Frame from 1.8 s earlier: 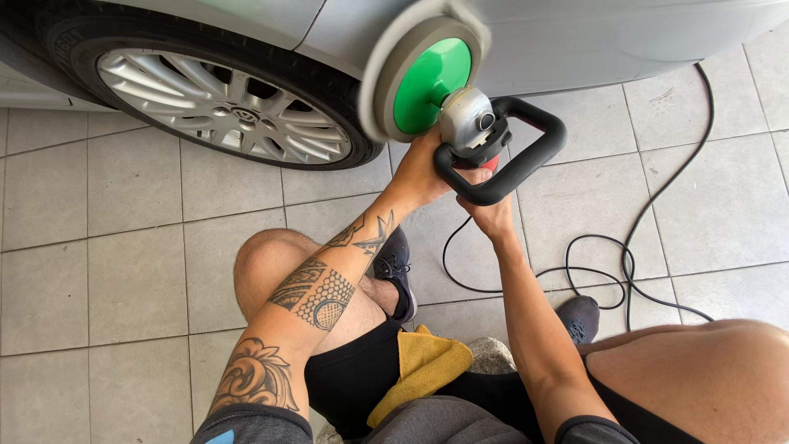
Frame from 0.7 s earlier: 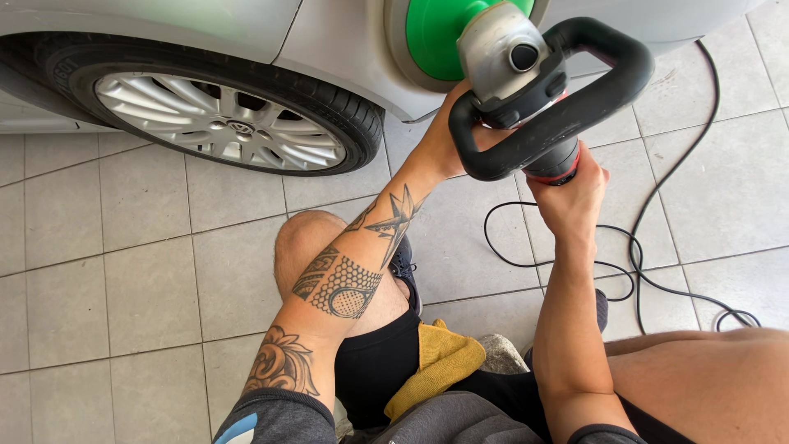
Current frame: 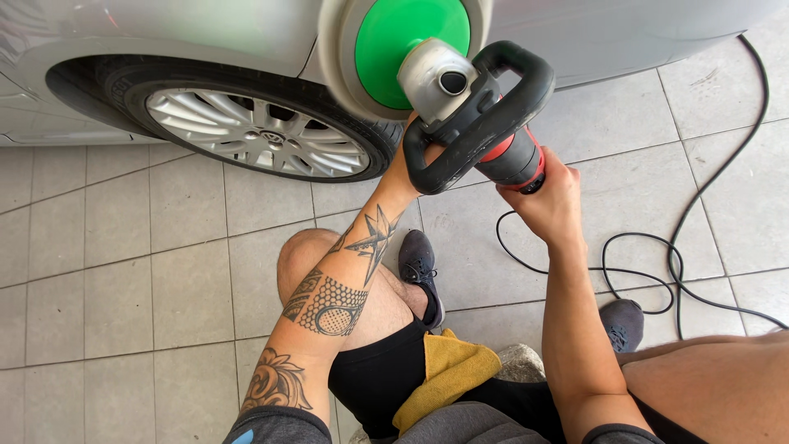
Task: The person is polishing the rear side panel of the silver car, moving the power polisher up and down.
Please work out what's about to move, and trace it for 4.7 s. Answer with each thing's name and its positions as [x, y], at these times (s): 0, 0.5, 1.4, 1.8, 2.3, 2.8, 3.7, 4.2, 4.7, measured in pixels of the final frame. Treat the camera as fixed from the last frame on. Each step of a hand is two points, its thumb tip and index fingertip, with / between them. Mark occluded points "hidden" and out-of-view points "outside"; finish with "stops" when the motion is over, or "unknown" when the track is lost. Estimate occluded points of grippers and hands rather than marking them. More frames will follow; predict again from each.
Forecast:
left hand: [497, 140]/[497, 126] [600, 124]/[592, 107] outside outside [747, 127]/[721, 67] [624, 128]/[602, 77] [468, 162]/[453, 97] [478, 172]/[457, 147] [507, 166]/[489, 131]
right hand: [505, 190]/[526, 174] [551, 191]/[583, 181] [664, 198]/[679, 204] [697, 192]/[701, 196] [621, 201]/[645, 203] [566, 204]/[585, 196] [494, 179]/[511, 150] [519, 187]/[539, 184] [524, 188]/[537, 190]

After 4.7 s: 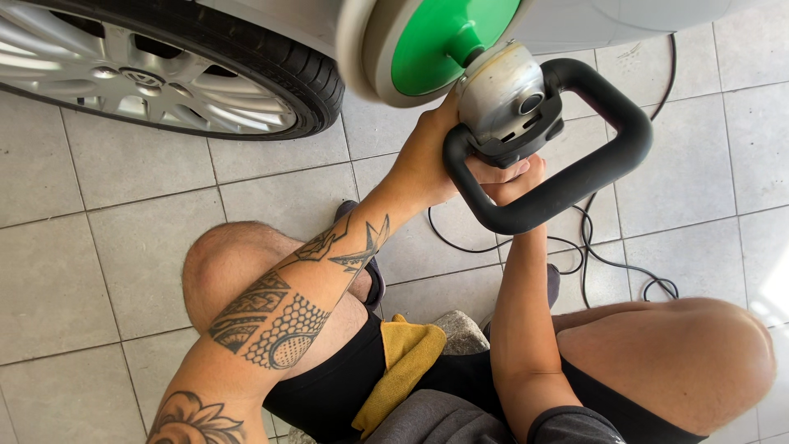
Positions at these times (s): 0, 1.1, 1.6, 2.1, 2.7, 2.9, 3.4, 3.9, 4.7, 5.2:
left hand: [518, 173]/[491, 119] [705, 165]/[685, 88] [745, 159]/[756, 75] [678, 171]/[670, 81] [639, 177]/[617, 101] [629, 176]/[609, 99] [582, 170]/[578, 103] [555, 179]/[528, 118] [484, 176]/[461, 139] [448, 188]/[428, 167]
right hand: [489, 169]/[502, 173] [555, 156]/[584, 124] [582, 171]/[601, 155] [535, 175]/[553, 168] [513, 173]/[545, 140] [512, 179]/[541, 176] [495, 178]/[508, 157] [489, 168]/[508, 178] [451, 174]/[468, 166] [429, 185]/[443, 178]

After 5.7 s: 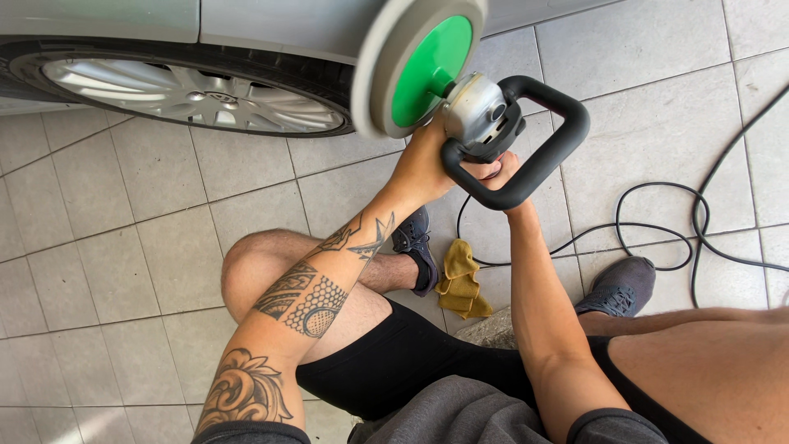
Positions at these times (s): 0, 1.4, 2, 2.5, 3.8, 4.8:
left hand: [487, 161]/[464, 137] [519, 169]/[502, 125] [518, 162]/[507, 131] [617, 161]/[607, 104] outside outside
right hand: [467, 170]/[481, 164] [464, 178]/[474, 175] [471, 182]/[479, 180] [500, 177]/[515, 161] [653, 144]/[658, 156] [627, 173]/[648, 165]

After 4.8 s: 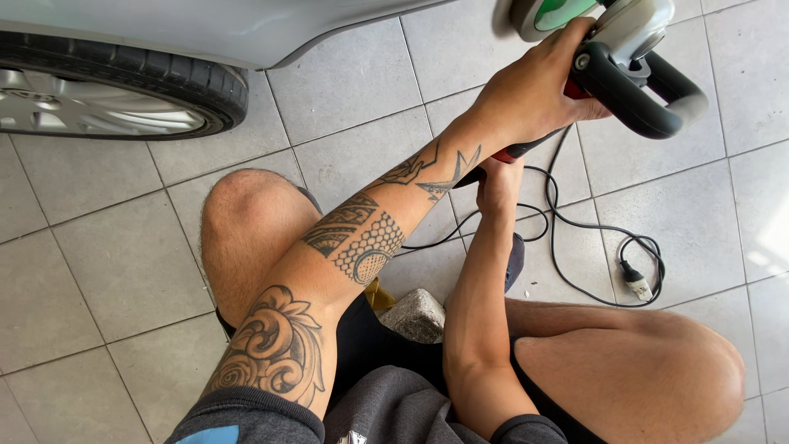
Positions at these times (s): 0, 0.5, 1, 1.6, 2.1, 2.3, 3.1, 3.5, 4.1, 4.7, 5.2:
left hand: [618, 115]/[602, 33] [587, 119]/[568, 27] [526, 126]/[510, 62] [468, 140]/[449, 68] [444, 151]/[413, 74] [422, 155]/[393, 90] [369, 162]/[329, 99] [345, 161]/[304, 110] [380, 145]/[357, 151] [440, 143]/[416, 138] [367, 167]/[346, 130]
right hand: [478, 161]/[493, 153] [454, 160]/[469, 140] [432, 162]/[454, 143] [394, 176]/[407, 171] [376, 174]/[392, 171] [369, 175]/[390, 169] [359, 164]/[372, 153] [342, 158]/[363, 134] [376, 152]/[403, 123] [390, 146]/[409, 119] [362, 157]/[373, 160]

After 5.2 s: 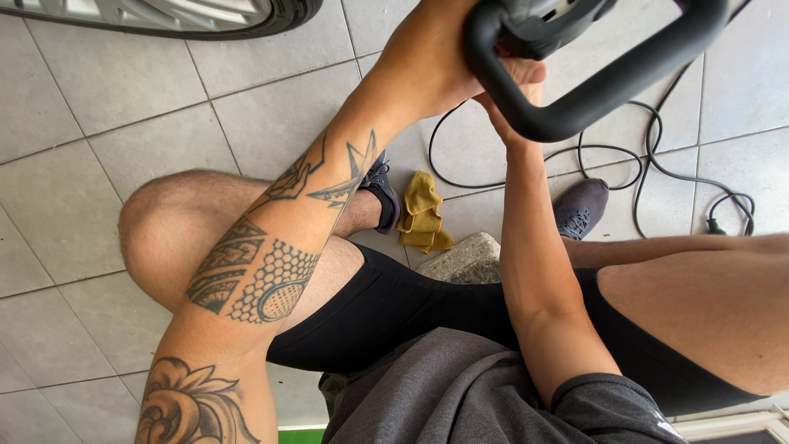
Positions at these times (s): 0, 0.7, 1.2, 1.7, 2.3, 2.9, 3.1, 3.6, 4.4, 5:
left hand: [545, 84]/[520, 29] [552, 82]/outside [515, 63]/outside outside outside outside outside unknown
right hand: [476, 74]/[490, 79] [472, 79]/[492, 57] [470, 78]/[493, 75] [627, 44]/outside outside [736, 104]/[766, 77] [728, 97]/[758, 73] outside [692, 100]/[734, 68] [687, 95]/[728, 83]

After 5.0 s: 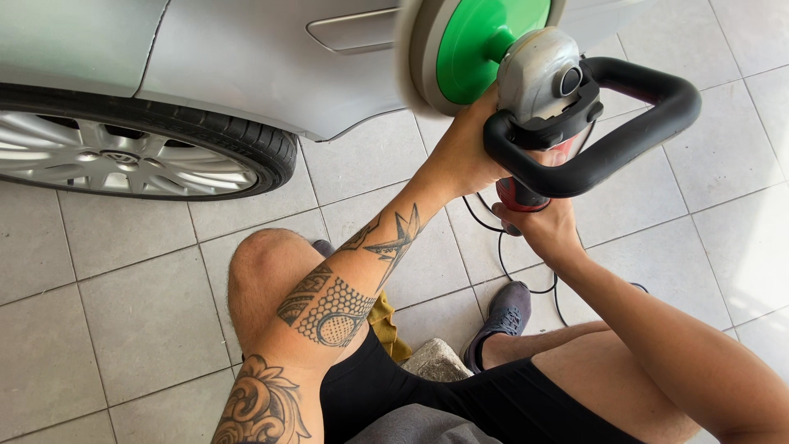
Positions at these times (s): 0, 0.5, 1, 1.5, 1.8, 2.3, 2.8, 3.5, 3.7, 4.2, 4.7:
left hand: [562, 166]/[547, 103] [524, 166]/[508, 122] [493, 171]/[476, 136] [436, 177]/[420, 156] [400, 189]/[383, 169] [364, 199]/[350, 158] [403, 203]/[393, 168] [470, 189]/[466, 155] [507, 182]/[497, 155] [591, 173]/[580, 108] [655, 147]/[645, 96]
right hand: [497, 214]/[513, 207] [480, 214]/[496, 199] [470, 218]/[481, 201] [456, 223]/[465, 206] [421, 217]/[437, 206] [372, 235]/[396, 215] [404, 219]/[423, 209] [442, 219]/[454, 204] [458, 204]/[472, 194] [494, 203]/[491, 197] [532, 194]/[539, 183]

